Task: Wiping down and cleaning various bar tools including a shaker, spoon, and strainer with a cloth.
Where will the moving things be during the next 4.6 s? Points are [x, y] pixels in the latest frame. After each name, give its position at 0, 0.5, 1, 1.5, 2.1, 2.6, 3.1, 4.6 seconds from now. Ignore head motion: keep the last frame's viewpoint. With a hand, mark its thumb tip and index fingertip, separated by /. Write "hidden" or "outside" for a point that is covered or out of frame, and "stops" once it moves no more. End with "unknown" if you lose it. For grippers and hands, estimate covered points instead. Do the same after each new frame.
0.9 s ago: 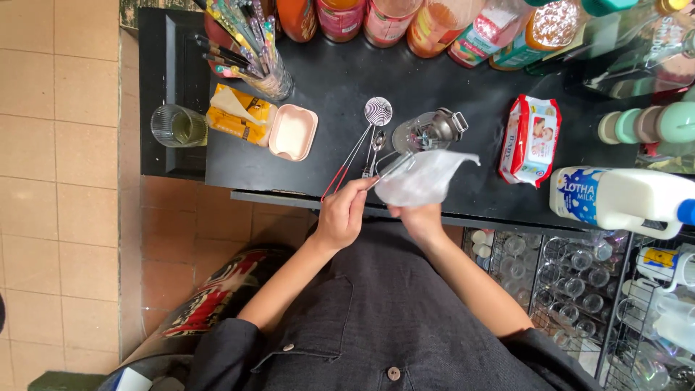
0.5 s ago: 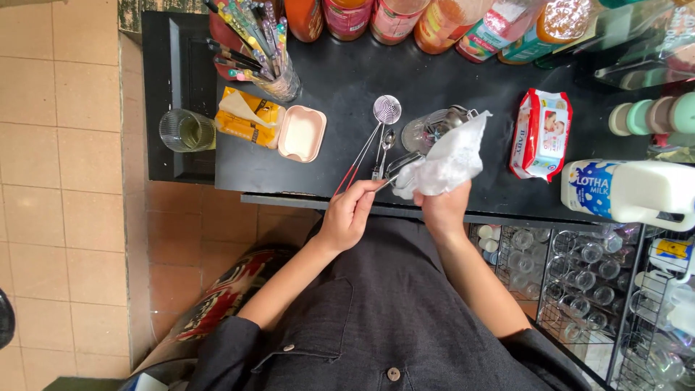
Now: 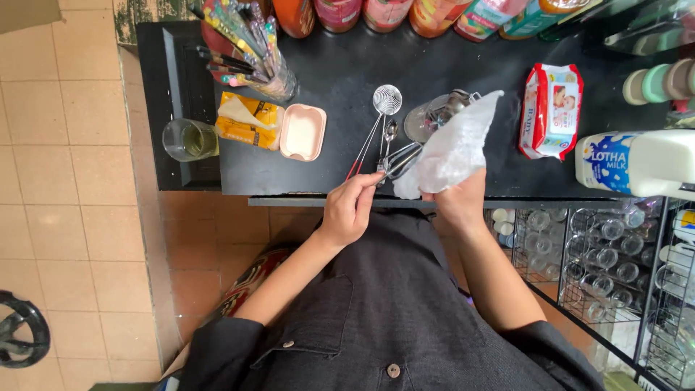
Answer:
white wet wipe: [454, 152] [456, 173] [482, 176] [521, 147] [448, 154] [510, 154] [509, 167] [435, 196]
thin wire mixer beater: [402, 161] [433, 156] [457, 158] [447, 165] [413, 158] [356, 142] [363, 130] [356, 139]
flat-bladed metal mixer beater: [463, 101] [463, 101] [463, 101] [463, 101] [463, 101] [463, 101] [463, 101] [398, 178]
left hand: [371, 187]/[378, 178] [401, 187]/[408, 178] [427, 191]/[434, 180] [419, 191]/[427, 181] [388, 192]/[397, 181] [342, 171]/[347, 159] [365, 171]/[358, 148] [394, 177]/[404, 167]
right hand: [427, 166]/[425, 165] [427, 177]/[427, 171] [450, 181]/[448, 177] [509, 150]/[505, 151] [424, 178]/[418, 169] [489, 161]/[492, 160] [498, 181]/[496, 168] [434, 214]/[433, 202]

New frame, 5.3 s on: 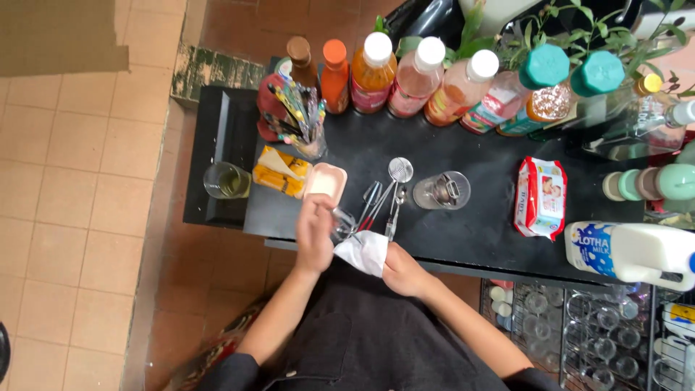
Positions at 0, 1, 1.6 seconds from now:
white wet wipe: [364, 252] [395, 267] [435, 274]
flat-bladed metal mixer beater: [343, 226] [367, 226] [380, 219]
left hand: [323, 207]/[327, 205] [364, 211]/[365, 209] [378, 206]/[378, 204]
right hand: [368, 260]/[353, 245] [400, 256]/[395, 265] [426, 252]/[423, 265]

